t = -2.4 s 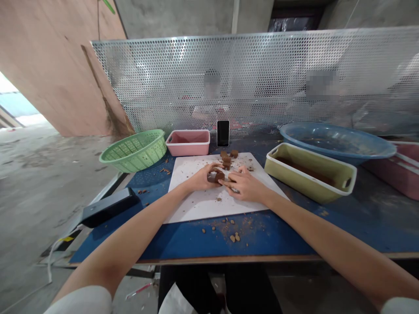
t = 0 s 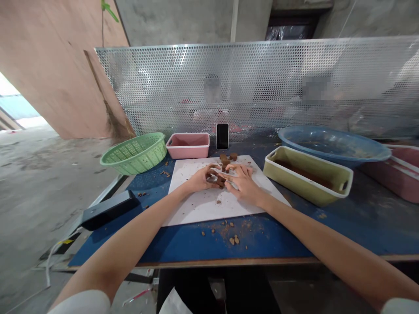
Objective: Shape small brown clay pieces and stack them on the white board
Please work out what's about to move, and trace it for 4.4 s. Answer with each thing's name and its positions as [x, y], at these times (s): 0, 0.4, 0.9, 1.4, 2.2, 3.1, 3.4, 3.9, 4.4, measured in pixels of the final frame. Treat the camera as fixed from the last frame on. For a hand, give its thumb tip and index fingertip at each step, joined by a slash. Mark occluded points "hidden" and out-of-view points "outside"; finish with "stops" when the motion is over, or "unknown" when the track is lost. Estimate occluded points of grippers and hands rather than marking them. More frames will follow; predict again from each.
left hand: [221, 188]/[220, 169] [221, 188]/[220, 169] [221, 190]/[221, 165] [221, 186]/[220, 169] [219, 185]/[220, 164] [219, 184]/[218, 164] [219, 184]/[215, 162] [219, 184]/[217, 167] [219, 184]/[217, 168]
right hand: [225, 183]/[217, 176] [224, 181]/[217, 175] [224, 182]/[216, 180] [229, 175]/[222, 171] [225, 179]/[223, 173] [220, 183]/[221, 176] [220, 183]/[220, 177] [225, 180]/[224, 184] [223, 185]/[223, 189]

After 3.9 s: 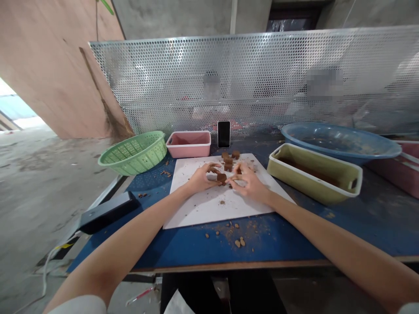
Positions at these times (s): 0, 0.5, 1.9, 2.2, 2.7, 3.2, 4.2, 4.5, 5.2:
left hand: [222, 184]/[220, 167] [222, 185]/[220, 167] [224, 174]/[225, 170] [224, 174]/[226, 172] [221, 176]/[223, 172] [219, 176]/[221, 173] stops

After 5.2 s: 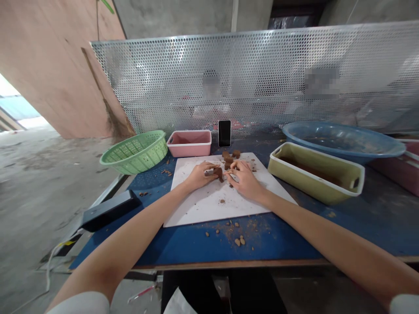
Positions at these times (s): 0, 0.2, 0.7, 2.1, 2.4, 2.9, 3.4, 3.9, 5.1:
right hand: [226, 174]/[225, 176] [221, 180]/[226, 179] [224, 184]/[225, 182] [230, 177]/[229, 176] [230, 177]/[229, 174] [229, 179]/[229, 177] [227, 179]/[224, 170] stops

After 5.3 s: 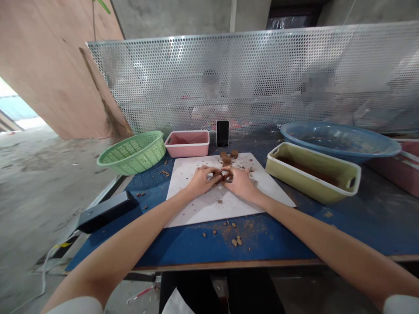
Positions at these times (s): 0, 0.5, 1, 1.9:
right hand: [223, 182]/[220, 171] [223, 177]/[223, 169] [225, 181]/[229, 187] [221, 184]/[221, 188]

